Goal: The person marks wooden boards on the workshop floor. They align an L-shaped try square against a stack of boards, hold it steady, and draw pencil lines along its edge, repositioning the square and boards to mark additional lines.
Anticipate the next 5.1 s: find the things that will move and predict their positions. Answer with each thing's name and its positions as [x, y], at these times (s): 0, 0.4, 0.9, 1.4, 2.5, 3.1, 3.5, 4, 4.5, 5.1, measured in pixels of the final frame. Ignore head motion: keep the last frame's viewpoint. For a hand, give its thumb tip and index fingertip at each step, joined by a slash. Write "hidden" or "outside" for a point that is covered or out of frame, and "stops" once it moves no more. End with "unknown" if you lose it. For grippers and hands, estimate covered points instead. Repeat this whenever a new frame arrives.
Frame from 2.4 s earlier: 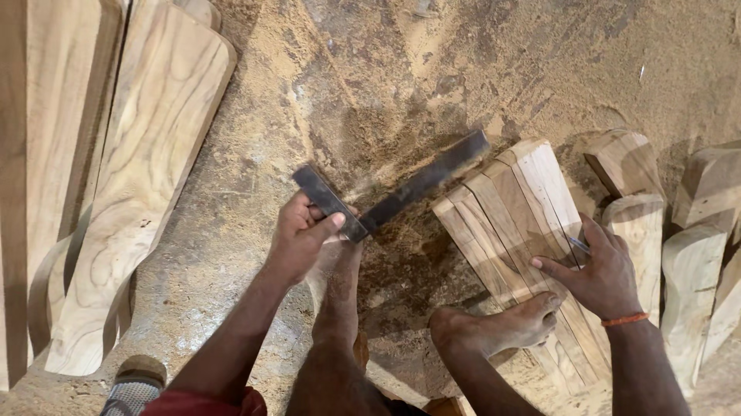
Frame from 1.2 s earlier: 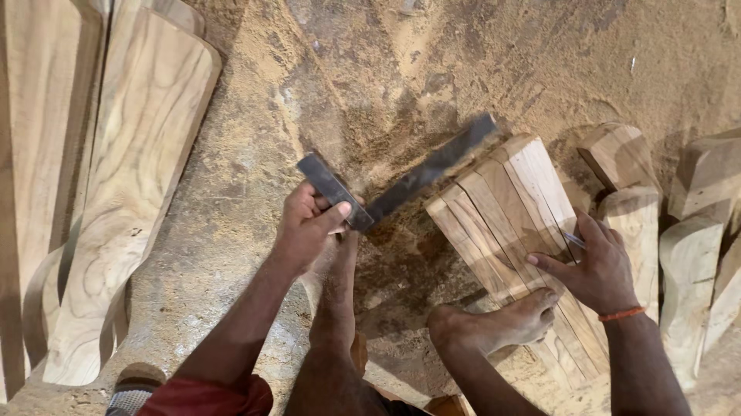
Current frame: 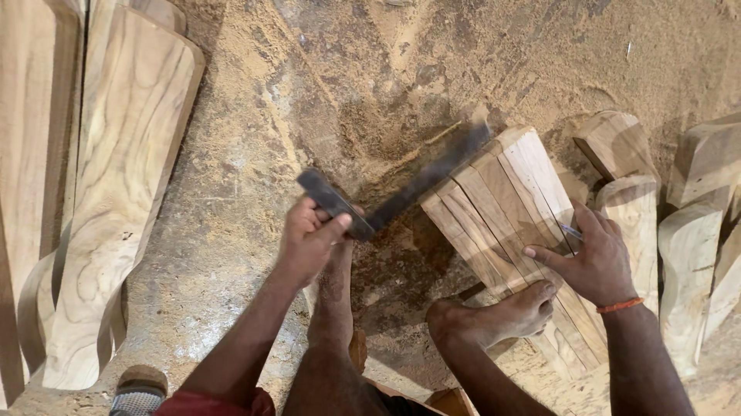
black L-shaped try square: [399, 201] [392, 198] [416, 190] [416, 189] [440, 198] [477, 199] [449, 196] [442, 193] [468, 193] [458, 194]
purple pen: [571, 232] [563, 237] [554, 240] [561, 249] [540, 263] [674, 353] outside outside outside [632, 415]
left hand: [341, 214]/[340, 202] [335, 214]/[334, 202] [357, 202]/[351, 187] [357, 204]/[352, 192] [378, 213]/[369, 199] [414, 220]/[401, 210] [388, 227]/[378, 218] [393, 228]/[385, 217] [410, 219]/[396, 206] [399, 221]/[383, 213]
right hand: [530, 254]/[567, 199] [522, 259]/[559, 206] [513, 263]/[550, 207] [518, 271]/[554, 217] [493, 296]/[583, 219] [651, 328]/[651, 321] outside/[632, 415] [587, 398]/[586, 399] [543, 325]/[527, 318] [512, 317]/[501, 311]

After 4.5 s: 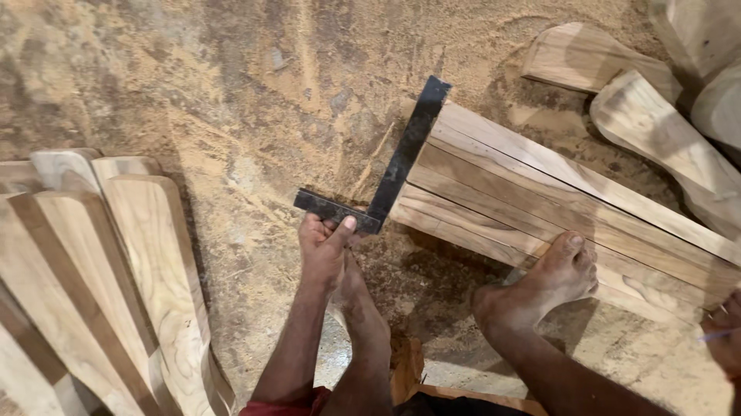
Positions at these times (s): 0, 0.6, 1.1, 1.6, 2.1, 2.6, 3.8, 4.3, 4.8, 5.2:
black L-shaped try square: [396, 176] [386, 181] [379, 185] [419, 227] [421, 205] [407, 210] [407, 208] [408, 212] [405, 211] [408, 204]
purple pen: [716, 336] [711, 337] [707, 329] [655, 295] [595, 255] [543, 268] [448, 181] [439, 183] stops
left hand: [351, 219]/[337, 214] [342, 225]/[328, 224] [333, 230]/[323, 220] [360, 264]/[354, 260] [367, 247]/[359, 239] [356, 252]/[345, 251] [350, 255]/[333, 258] [359, 271]/[314, 228] [353, 270]/[369, 255] [350, 252]/[391, 232]
right hand: [563, 267]/[545, 265] [534, 269]/[521, 266] [532, 272]/[521, 268] [615, 273]/[603, 267] [596, 252]/[588, 232] [546, 268]/[534, 241] [414, 226]/[429, 175] [408, 231]/[423, 179] stops

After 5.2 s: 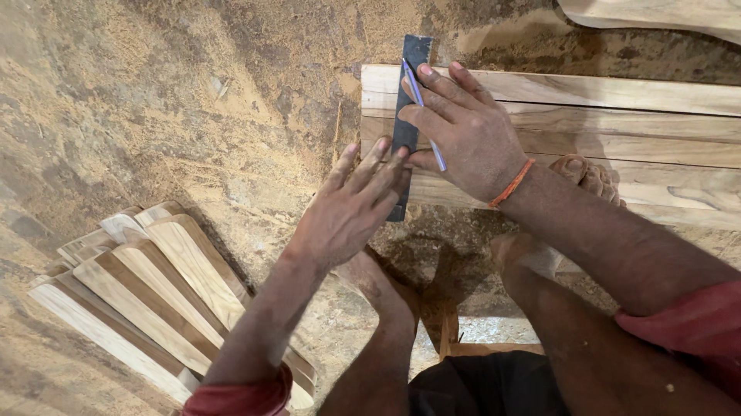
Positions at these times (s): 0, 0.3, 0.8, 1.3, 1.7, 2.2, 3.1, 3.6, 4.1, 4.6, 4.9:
black L-shaped try square: [404, 144] [404, 150] [404, 147] [407, 142] [411, 141] [415, 139] [419, 139] stops
purple pen: [424, 116] [423, 113] [510, 115] [475, 101] [478, 93] [475, 119] [493, 90] [493, 137] [485, 181] [496, 138] [485, 133]
left hand: [367, 203]/[400, 176] [368, 187]/[390, 171] [373, 192]/[403, 171] [383, 191]/[400, 171] [387, 186]/[401, 169] [384, 187]/[401, 171] [387, 188]/[410, 168] [386, 187]/[412, 170] [385, 184]/[416, 165] [386, 188]/[415, 167] [390, 189]/[412, 170]
right hand: [407, 166]/[409, 118] [409, 170]/[408, 115] [475, 115]/[452, 98] [463, 97]/[458, 77] [460, 85]/[460, 67] [463, 104]/[454, 97] [480, 83]/[469, 77] [474, 124]/[463, 117] [469, 160]/[456, 156] [480, 131]/[469, 125] [472, 129]/[463, 127]

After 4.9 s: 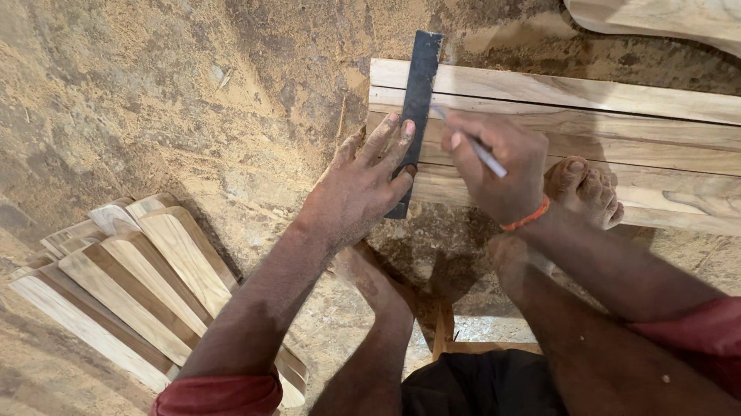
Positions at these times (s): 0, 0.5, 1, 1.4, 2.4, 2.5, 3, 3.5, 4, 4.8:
purple pen: [470, 141] [466, 149] [461, 196] [462, 186] [459, 205] [456, 208] [480, 135] [484, 127] [466, 155] [486, 91]
right hand: [458, 137]/[450, 134] [457, 148]/[451, 152] [444, 188]/[439, 186] [449, 185]/[441, 177] [442, 196]/[439, 196] [443, 202]/[440, 201] [454, 140]/[449, 150] [458, 127]/[455, 137] [450, 156]/[445, 160] [467, 84]/[464, 77]

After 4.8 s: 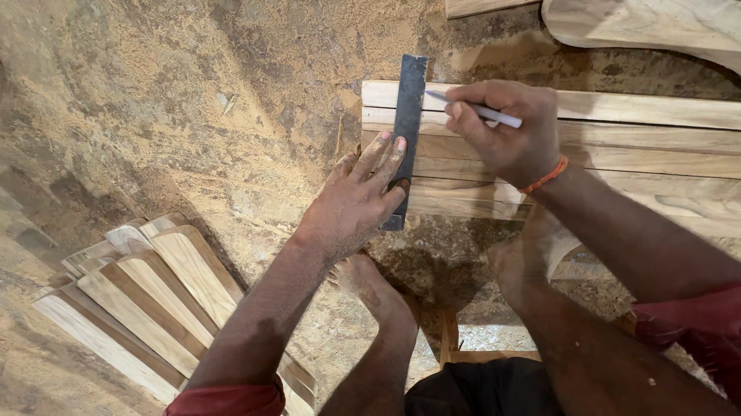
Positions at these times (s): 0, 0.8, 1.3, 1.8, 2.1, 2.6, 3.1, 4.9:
black L-shaped try square: [404, 159] [401, 161] [381, 167] [586, 252] outside [704, 291] [694, 301] [694, 301]
purple pen: [475, 109] [494, 224] [542, 171] [529, 171] [632, 242] [715, 299] outside hidden
stack of wooden boards: [567, 155] [567, 155] [567, 155] [567, 155] [567, 155] [548, 167] [564, 160] [535, 86]
left hand: [381, 205]/[395, 187] [369, 206]/[403, 181] [365, 214]/[360, 196] [470, 293]/[474, 284] [464, 241]/[457, 181] [380, 207]/[363, 91] [362, 192]/[370, 77] [302, 56]/outside
right hand: [456, 103]/[454, 96] [469, 212]/[461, 212] [524, 175]/[515, 171] [577, 228]/[541, 204] [557, 185]/[541, 186] [663, 291]/[677, 305] [675, 174]/outside outside

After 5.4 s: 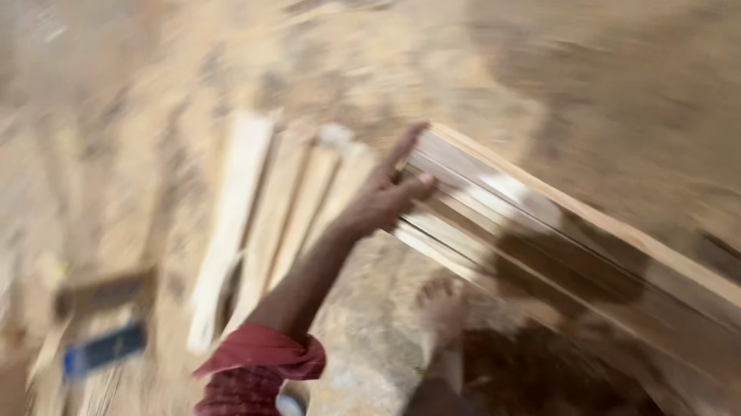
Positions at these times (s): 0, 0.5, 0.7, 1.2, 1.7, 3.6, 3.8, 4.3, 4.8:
purple pen: hidden hidden [383, 96] [335, 137] [418, 149] hidden outside outside outside
stack of wooden boards: [567, 260] [370, 239] [224, 231] [157, 238] [202, 254] hidden [679, 389] stops
left hand: [426, 181]/[418, 128] [245, 322]/[229, 289] [139, 390]/[130, 372] [152, 372]/[131, 391] [270, 305]/[206, 294] [407, 255]/[423, 197] [465, 277]/[484, 230] [571, 293]/[597, 272] [505, 278]/[504, 266]

